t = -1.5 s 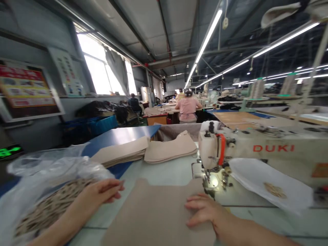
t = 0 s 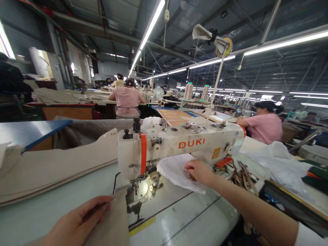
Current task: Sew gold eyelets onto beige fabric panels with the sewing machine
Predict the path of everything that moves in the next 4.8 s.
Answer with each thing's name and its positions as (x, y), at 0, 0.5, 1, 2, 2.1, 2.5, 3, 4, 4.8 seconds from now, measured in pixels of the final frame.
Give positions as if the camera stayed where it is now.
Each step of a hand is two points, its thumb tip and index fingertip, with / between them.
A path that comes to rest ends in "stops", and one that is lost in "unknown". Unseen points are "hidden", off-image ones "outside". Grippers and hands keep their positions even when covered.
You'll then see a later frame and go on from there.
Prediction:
beige fabric panel: (105, 231) outside outside stops
small gold eyelet ring: (186, 170) (172, 188) (124, 217) (120, 217) (120, 218) (116, 219) (119, 218) (119, 221) (118, 223)
small beige fabric tab: (113, 198) (113, 207) (115, 215) (116, 219) (116, 220) (112, 222) (113, 223) (116, 221) (121, 222)
left hand: (104, 207)/(111, 204) (109, 214)/(113, 214) (113, 221)/(112, 223) (117, 220)/(118, 224) (117, 220)/(117, 223) (119, 218)/(113, 216) (121, 216)/(119, 215) (114, 229)/(106, 231) (113, 227)/(109, 225)
right hand: (189, 172)/(185, 174) (171, 190)/(170, 190) (125, 213)/(128, 213) (119, 216)/(123, 215) (118, 217)/(122, 216) (118, 219)/(119, 218) (117, 217)/(123, 214) (124, 223)/(123, 226) (125, 222)/(123, 222)

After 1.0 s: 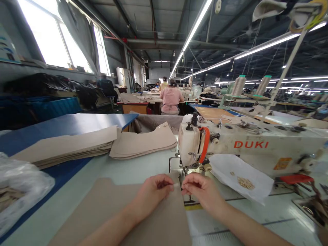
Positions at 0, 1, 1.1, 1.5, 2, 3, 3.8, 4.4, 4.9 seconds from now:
beige fabric panel: (120, 213) (120, 213) (120, 213) (120, 213) (120, 213) (120, 213) (120, 213) (125, 206) (126, 213)
small beige fabric tab: (175, 185) (176, 188) (176, 188) (175, 189) (176, 189) (176, 189) (179, 192) (180, 190) (180, 185)
left hand: (175, 188)/(173, 189) (177, 189)/(177, 192) (177, 189)/(177, 191) (180, 188)/(174, 185) (183, 187)/(179, 186) (175, 195)/(170, 193) (174, 193)/(172, 190) (171, 186)/(175, 179) (173, 196)/(178, 187)
right hand: (183, 186)/(184, 187) (181, 186)/(181, 187) (180, 187)/(180, 187) (179, 188)/(179, 188) (179, 186)/(181, 187) (182, 193)/(182, 195) (182, 193)/(181, 192) (186, 194)/(184, 194) (179, 191)/(183, 194)

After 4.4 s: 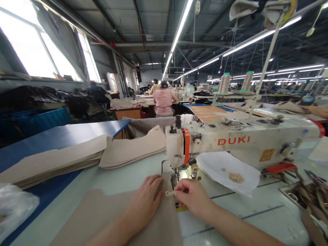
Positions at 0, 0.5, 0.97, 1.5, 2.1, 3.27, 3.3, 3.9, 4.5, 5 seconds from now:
beige fabric panel: (115, 217) (118, 225) (118, 229) (117, 229) (120, 224) (123, 218) (123, 218) (124, 216) (122, 218) (119, 223)
left hand: (162, 190)/(166, 183) (164, 201)/(169, 191) (170, 195)/(174, 201) (170, 195)/(173, 201) (170, 194)/(172, 202) (173, 191)/(175, 196) (173, 191)/(175, 196) (173, 191)/(176, 196) (174, 192)/(176, 197) (173, 194)/(176, 199)
right hand: (177, 197)/(175, 196) (171, 195)/(174, 197) (168, 195)/(174, 194) (184, 200)/(180, 203) (176, 215)/(178, 213) (176, 220)/(177, 220) (176, 220)/(177, 220) (176, 221)/(177, 220) (175, 221)/(176, 218) (176, 209)/(175, 205)

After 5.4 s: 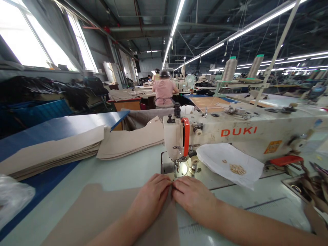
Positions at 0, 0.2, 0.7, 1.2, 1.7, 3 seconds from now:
beige fabric panel: (114, 213) (119, 208) (132, 193) (133, 190) (128, 196) (131, 190)
left hand: (169, 186)/(175, 189) (172, 183)/(177, 185) (178, 173)/(180, 175) (177, 171)/(180, 173) (176, 173)/(180, 173) (176, 174)/(179, 170)
right hand: (175, 200)/(174, 197) (176, 196)/(176, 193) (181, 185)/(180, 183) (182, 181)/(179, 179) (181, 181)/(179, 182) (181, 184)/(179, 185)

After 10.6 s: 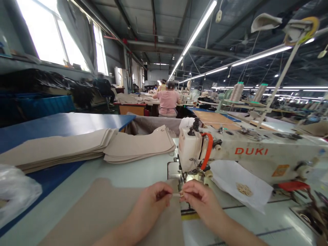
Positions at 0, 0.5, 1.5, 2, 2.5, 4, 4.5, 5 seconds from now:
right hand: (184, 196)/(182, 193) (182, 197)/(181, 197) (171, 199)/(172, 195) unknown

